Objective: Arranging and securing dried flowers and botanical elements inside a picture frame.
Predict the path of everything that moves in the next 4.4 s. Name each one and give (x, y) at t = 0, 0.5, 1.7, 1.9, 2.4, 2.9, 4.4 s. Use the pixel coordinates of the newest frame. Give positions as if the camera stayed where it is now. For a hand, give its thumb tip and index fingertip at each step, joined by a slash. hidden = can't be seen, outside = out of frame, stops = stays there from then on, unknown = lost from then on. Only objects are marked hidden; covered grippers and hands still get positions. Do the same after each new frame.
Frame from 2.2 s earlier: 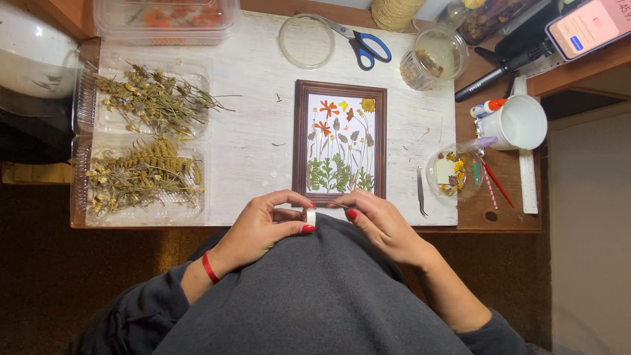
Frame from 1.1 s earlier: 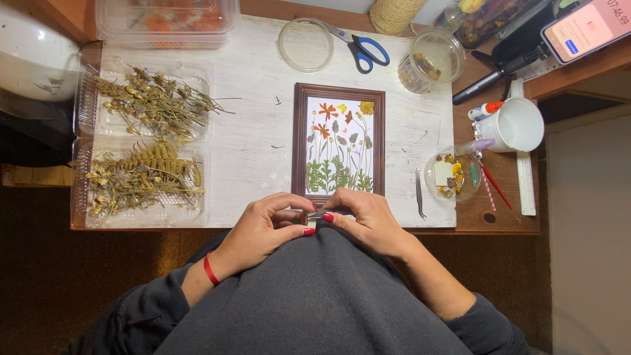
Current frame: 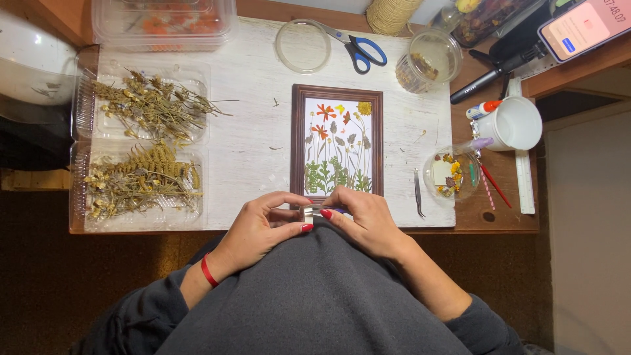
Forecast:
small white tape roll: (308, 216) (253, 192) hidden hidden (243, 189) stops
purple and red thread snips: (333, 210) (403, 172) (398, 183) stops
left hand: (304, 227)/(311, 207) (256, 197)/(261, 177) (300, 196)/(315, 178) (299, 200)/(312, 181) (294, 203)/(308, 186) stops
right hand: (326, 214)/(329, 208) (398, 178)/(411, 175) (333, 191)/(314, 187) (326, 192)/(308, 190) (320, 193)/(304, 193) (319, 195)/(305, 194) (346, 186)/(336, 185)

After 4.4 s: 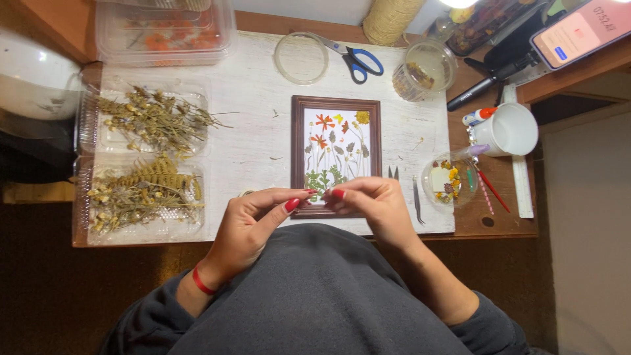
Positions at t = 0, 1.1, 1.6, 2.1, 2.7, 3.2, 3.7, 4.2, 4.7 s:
curved metal tweezers: (416, 199) (412, 189) (413, 194) (412, 197) (403, 172) (370, 142) (347, 133) (334, 133) (344, 133)
left hand: (292, 207)/(308, 195) (277, 200)/(287, 179) (285, 204)/(292, 180) (284, 201)/(291, 178) (287, 202)/(296, 182) (304, 193)/(313, 171) (304, 190)/(316, 170) (302, 190)/(316, 170) (298, 185)/(308, 164)
right hand: (344, 192)/(334, 191) (408, 202)/(422, 204) (413, 207)/(420, 209) (414, 213)/(422, 209) (399, 184)/(395, 180) (371, 143)/(364, 135) (341, 137)/(341, 141) (332, 137)/(332, 142) (338, 136)/(340, 144)

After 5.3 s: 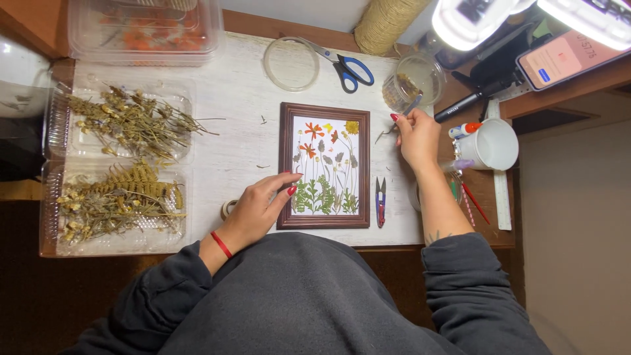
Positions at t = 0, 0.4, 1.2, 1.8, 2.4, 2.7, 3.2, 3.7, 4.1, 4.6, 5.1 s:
curved metal tweezers: (397, 120) (408, 123) (333, 178) (334, 177) (344, 165) (340, 165) (342, 171) stops
left hand: (290, 191)/(299, 174) (288, 187)/(301, 179) (287, 178)/(313, 187) (283, 177)/(312, 195) (280, 184)/(285, 172) (288, 191)/(305, 177) (295, 195)/(309, 180) (306, 199)/(313, 179) stops
right hand: (394, 116)/(400, 126) (399, 122)/(402, 130) (336, 181)/(330, 177) (328, 189)/(325, 184) (332, 169)/(335, 168) (328, 167)/(334, 168) (331, 167)/(336, 170) stops

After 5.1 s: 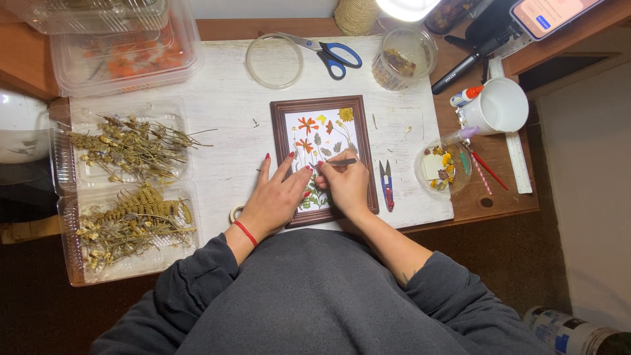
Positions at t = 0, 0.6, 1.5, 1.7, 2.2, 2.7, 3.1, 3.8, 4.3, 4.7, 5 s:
curved metal tweezers: (335, 164) (331, 164) (329, 165) (329, 164) (409, 110) (391, 105) (383, 99) (354, 144) (339, 158) stops
short dried green stem piece: (375, 121) (375, 121) (375, 121) (375, 121) (375, 121) (375, 121) (369, 121) (328, 163) (314, 179) stops
left hand: (304, 193)/(307, 170) (305, 192)/(307, 172) (307, 194)/(308, 173) (308, 195)/(307, 174) (274, 192)/(268, 169) (262, 194)/(256, 176) (263, 196)/(256, 176) (289, 174)/(305, 173) (295, 180)/(315, 176) (297, 184)/(318, 177) (295, 182)/(310, 170)
right hand: (322, 162)/(329, 167) (321, 165)/(326, 167) (320, 165)/(326, 166) (318, 164)/(325, 165) (400, 113)/(404, 114) (382, 109)/(392, 111) (376, 108)/(385, 106) (346, 149)/(349, 143) (337, 159)/(340, 160) stops

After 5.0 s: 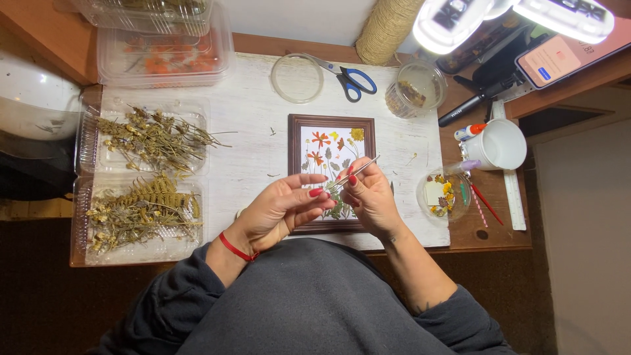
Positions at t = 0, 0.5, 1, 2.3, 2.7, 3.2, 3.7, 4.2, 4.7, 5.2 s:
curved metal tweezers: (353, 173) (361, 166) (374, 165) (353, 155) (342, 152) (339, 154) (337, 154) (337, 154) (339, 157) (337, 160)
short dried green stem piece: (326, 189) (320, 170) (345, 177) (328, 175) (321, 175) hidden hidden hidden hidden hidden
left hand: (313, 190)/(328, 181) (304, 178)/(304, 164) (305, 187)/(316, 178) (283, 183)/(284, 173) (299, 195)/(307, 177) (307, 200)/(313, 182) (313, 206)/(318, 184) (312, 208)/(317, 185) (312, 206)/(318, 183) (310, 200)/(311, 175)
right hand: (352, 177)/(353, 177) (353, 166)/(354, 162) (366, 170)/(365, 166) (346, 160)/(349, 155) (336, 160)/(340, 154) (335, 160)/(340, 154) (333, 161)/(340, 157) (332, 160)/(338, 156) (335, 164)/(339, 159) (332, 166)/(339, 163)

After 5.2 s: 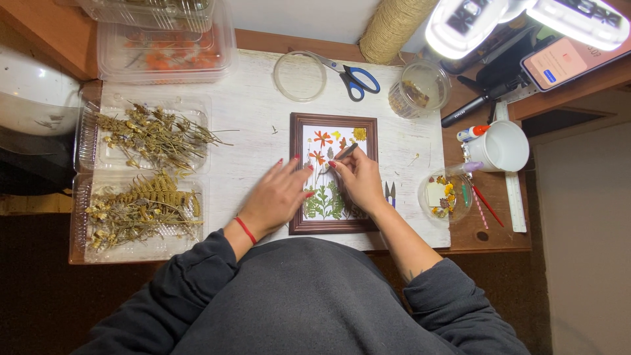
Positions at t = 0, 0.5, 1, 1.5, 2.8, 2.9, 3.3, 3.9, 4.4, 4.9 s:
small white tape roll: (244, 214) (244, 214) (249, 213) (252, 212) (303, 255) (303, 256) (308, 256) stops
curved metal tweezers: (339, 158) (337, 158) (407, 139) (397, 156) (402, 163) stops
left hand: (311, 198)/(312, 173) (261, 208)/(257, 188) (251, 224)/(250, 202) (258, 222)/(252, 194) (299, 269)/(304, 236) (300, 270)/(304, 238) (309, 270)/(315, 236) stops
right hand: (333, 164)/(341, 161) (333, 165)/(338, 161) (399, 143)/(404, 138) (393, 162)/(406, 155) (317, 258)/(316, 249) (318, 257)/(319, 248) (321, 247)/(322, 240) (390, 199)/(391, 197) (396, 210)/(403, 206) (396, 206)/(383, 193)

